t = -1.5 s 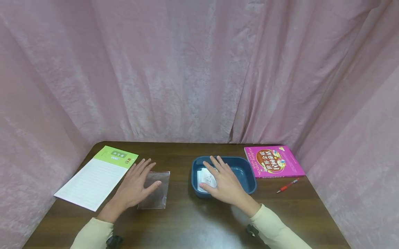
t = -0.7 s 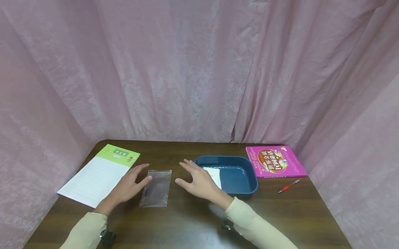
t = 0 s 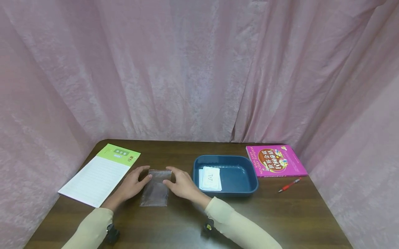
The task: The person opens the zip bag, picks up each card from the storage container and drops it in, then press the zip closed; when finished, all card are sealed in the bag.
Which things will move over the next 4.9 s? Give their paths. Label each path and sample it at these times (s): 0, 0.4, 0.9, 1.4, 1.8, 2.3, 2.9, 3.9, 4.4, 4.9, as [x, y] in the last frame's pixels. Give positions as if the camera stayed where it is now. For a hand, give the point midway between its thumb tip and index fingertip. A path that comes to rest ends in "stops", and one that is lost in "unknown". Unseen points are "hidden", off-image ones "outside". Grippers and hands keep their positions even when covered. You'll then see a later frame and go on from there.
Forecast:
clear plastic zip bag: [156, 188] [156, 188] [155, 188] [155, 188] [156, 189] [153, 188] [159, 183] [184, 189] [198, 197] [204, 207]
left hand: [149, 170] [149, 170] [149, 170] [150, 173] [148, 172] [146, 169] [149, 169] [175, 177] [190, 184] [198, 191]
right hand: [164, 172] [166, 171] [168, 170] [167, 171] [166, 172] [162, 169] [168, 168] [195, 178] [206, 186] [211, 200]

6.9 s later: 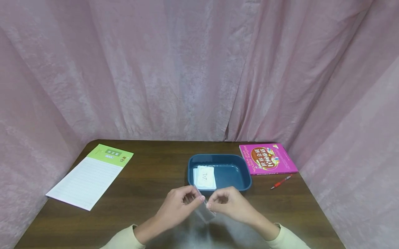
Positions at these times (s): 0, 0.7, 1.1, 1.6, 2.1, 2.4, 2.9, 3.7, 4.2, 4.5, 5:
left hand: [200, 199] [198, 201] [199, 205] [197, 205] [196, 207] [196, 207] [189, 205] [196, 197] [196, 194] [192, 192] [193, 197]

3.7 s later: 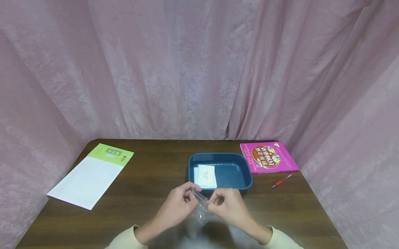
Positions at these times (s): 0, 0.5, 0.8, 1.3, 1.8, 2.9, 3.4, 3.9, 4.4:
right hand: [208, 205] [207, 203] [207, 202] [209, 201] [209, 200] [209, 193] stops

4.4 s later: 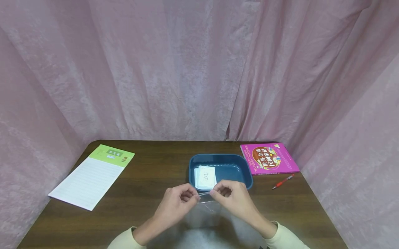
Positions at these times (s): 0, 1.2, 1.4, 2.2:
right hand: [210, 193] [208, 193] [208, 193] [215, 178]

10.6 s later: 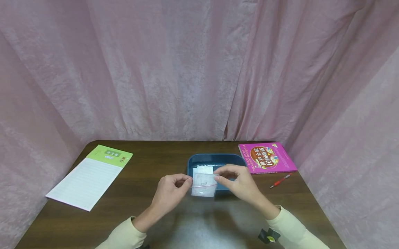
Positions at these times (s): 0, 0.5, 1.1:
white paper card with writing: [204, 185] [203, 189] [197, 200]

